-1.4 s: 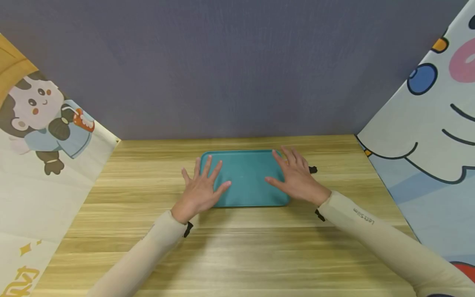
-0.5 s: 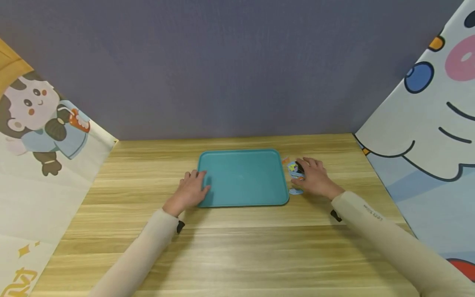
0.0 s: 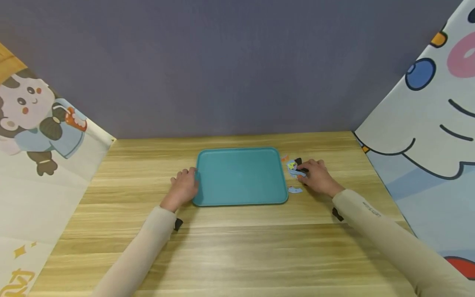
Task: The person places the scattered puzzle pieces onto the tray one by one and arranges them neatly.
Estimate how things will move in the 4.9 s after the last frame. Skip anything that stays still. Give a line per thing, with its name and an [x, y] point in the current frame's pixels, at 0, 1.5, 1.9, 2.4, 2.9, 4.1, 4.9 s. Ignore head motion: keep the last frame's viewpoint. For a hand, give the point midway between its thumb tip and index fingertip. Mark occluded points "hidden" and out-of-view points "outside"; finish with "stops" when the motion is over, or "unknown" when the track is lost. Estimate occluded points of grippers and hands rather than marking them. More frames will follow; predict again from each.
narrow light blue puzzle piece: [297, 172] [294, 174] [285, 169] [263, 164] [242, 166] [208, 168] [204, 168]
right hand: [301, 174] [297, 176] [286, 170] [265, 166] [243, 169] [208, 169] [203, 168]

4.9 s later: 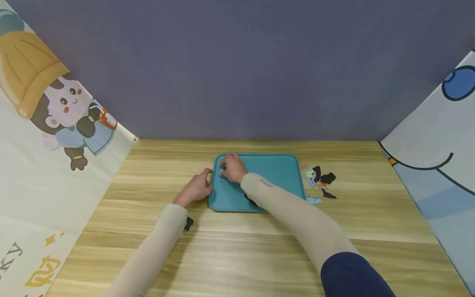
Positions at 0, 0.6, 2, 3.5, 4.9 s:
blue and yellow puzzle piece: [310, 174] [310, 174] hidden [313, 186] [313, 181]
right hand: [220, 171] [228, 166] [267, 165] [315, 189] [315, 184]

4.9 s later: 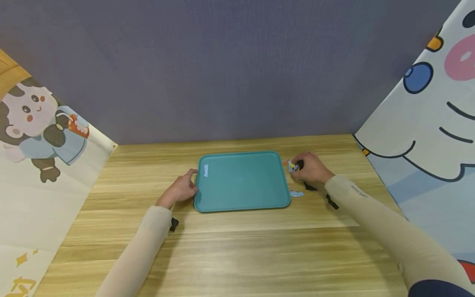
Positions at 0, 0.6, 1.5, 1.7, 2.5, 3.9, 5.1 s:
blue and yellow puzzle piece: [292, 167] [282, 161] [246, 164] [240, 166] [222, 170] [217, 171] [218, 170]
right hand: [294, 169] [284, 166] [247, 167] [242, 169] [222, 175] [216, 173] [254, 160]

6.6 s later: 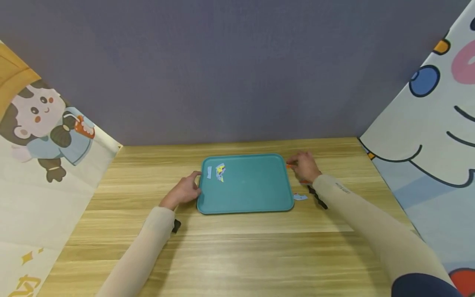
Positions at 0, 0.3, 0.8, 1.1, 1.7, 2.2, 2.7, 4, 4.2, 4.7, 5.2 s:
small orange puzzle piece: [289, 166] [289, 166] [291, 165] [290, 163] [288, 161] [287, 158] [266, 164] [235, 173] stops
right hand: [291, 165] [293, 164] [292, 164] [293, 163] [294, 163] [287, 158] [267, 164] [234, 173] [234, 173] [241, 168] [260, 164]

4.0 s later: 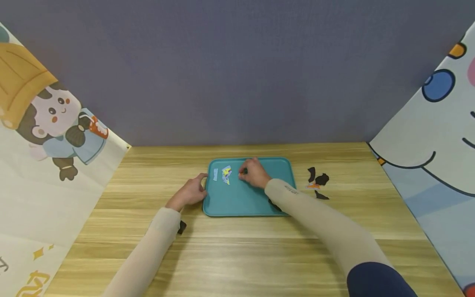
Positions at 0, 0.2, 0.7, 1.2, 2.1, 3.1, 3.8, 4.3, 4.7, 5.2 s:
orange puzzle piece with blue edge: [313, 186] [313, 186] [313, 186] [313, 186] [313, 186] [313, 186] [309, 181] [291, 170] [268, 173] [256, 172]
right hand: [240, 176] [240, 175] [248, 170] [266, 167] [309, 175] [316, 187] [315, 181] [295, 172] [272, 175] [263, 176]

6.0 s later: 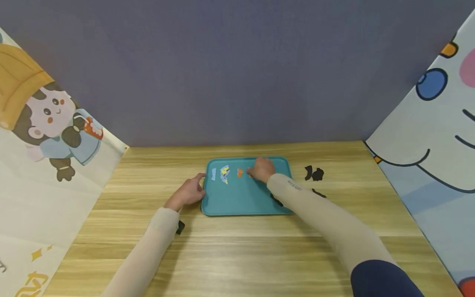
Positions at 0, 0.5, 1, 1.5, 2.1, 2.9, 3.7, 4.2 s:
wide black puzzle piece: [318, 175] [318, 175] [318, 175] [318, 174] [318, 174] [317, 174] [317, 168] [302, 163]
right hand: [253, 174] [268, 165] [287, 163] [307, 167] [318, 173] [318, 176] [317, 168] [301, 163]

